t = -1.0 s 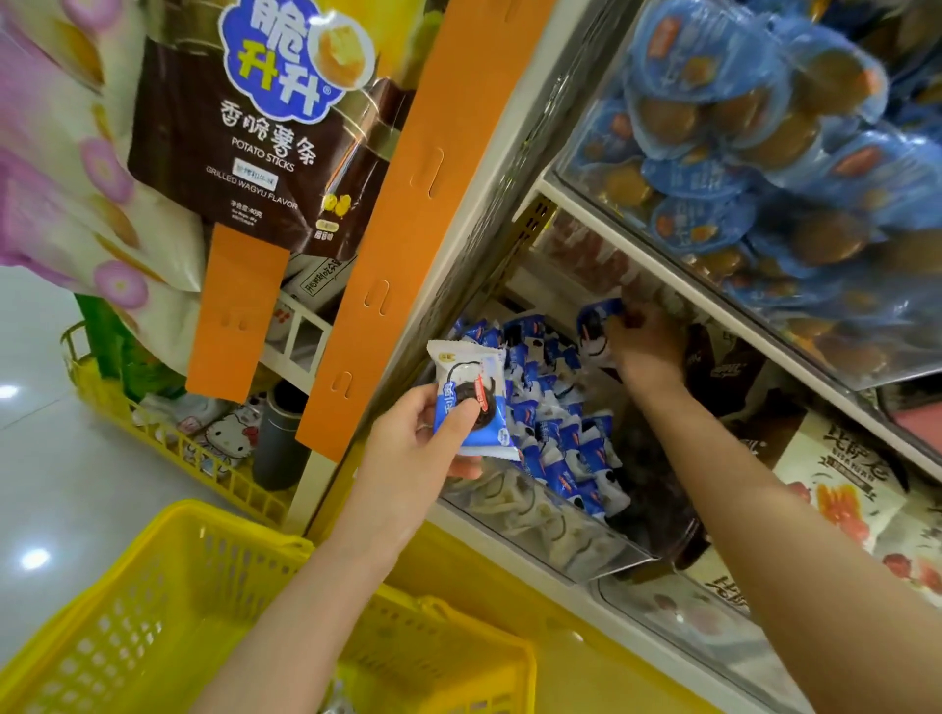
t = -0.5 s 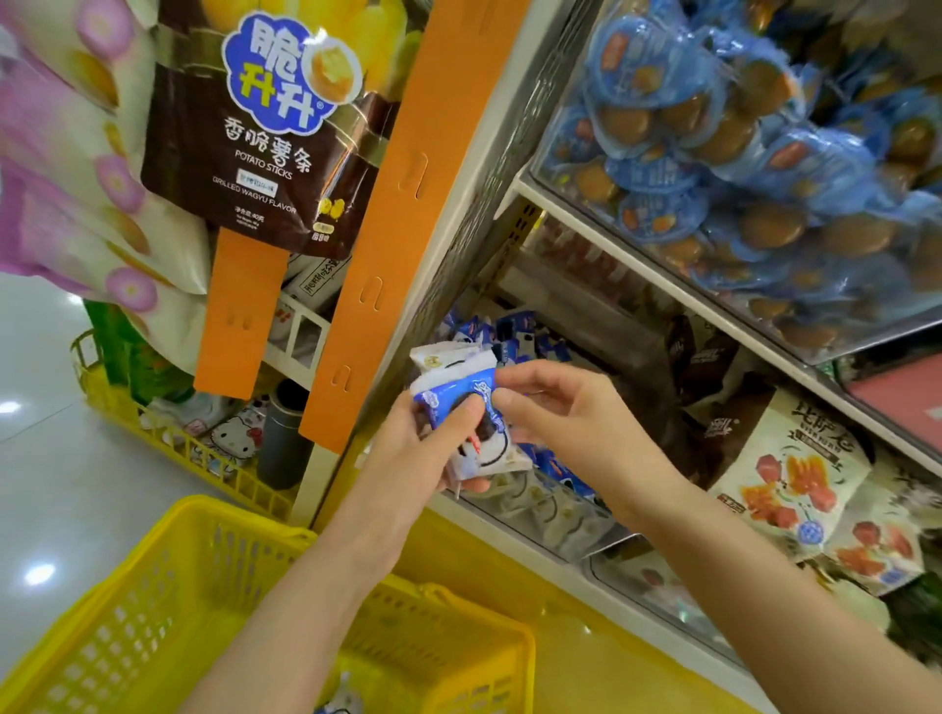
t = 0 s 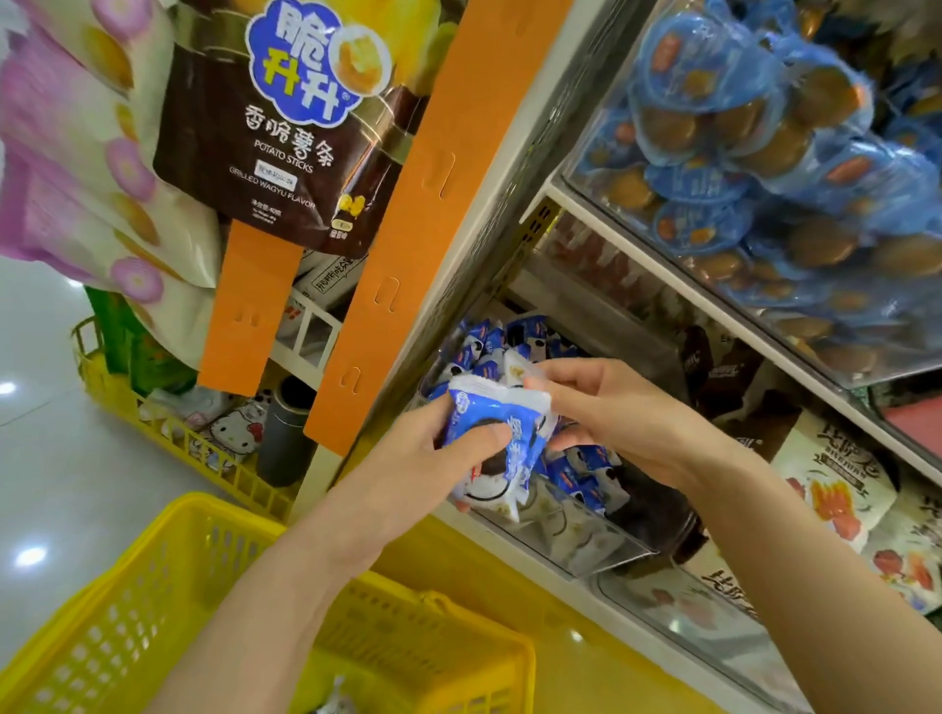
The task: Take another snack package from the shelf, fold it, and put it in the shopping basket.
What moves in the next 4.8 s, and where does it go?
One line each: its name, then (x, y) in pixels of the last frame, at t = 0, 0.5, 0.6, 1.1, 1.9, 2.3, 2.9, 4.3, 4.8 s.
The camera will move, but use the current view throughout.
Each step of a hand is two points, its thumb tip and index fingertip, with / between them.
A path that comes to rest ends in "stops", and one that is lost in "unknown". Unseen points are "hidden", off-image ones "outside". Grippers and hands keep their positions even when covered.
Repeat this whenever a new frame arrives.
blue and white cookie packet: (536, 423) (546, 401) (589, 363) hidden hidden hidden hidden hidden hidden
blue and white cookie packet: (492, 442) (454, 399) (458, 404) (470, 405) (485, 408) (481, 427) (503, 421) (531, 405) (625, 359)
left hand: (510, 419)/(523, 406) (471, 380)/(472, 338) (466, 378)/(467, 340) (470, 395)/(474, 366) (481, 396)/(469, 358) (444, 379)/(493, 388) (500, 389)/(512, 399) (498, 393)/(507, 367) (503, 428)/(490, 446)
right hand: (523, 380)/(492, 388) (556, 400)/(549, 383) (596, 358)/(608, 354) (604, 378)/(601, 376) (505, 376)/(487, 396) (495, 461)/(484, 432) (525, 403)/(518, 394) (527, 409)/(523, 398) (625, 363)/(639, 353)

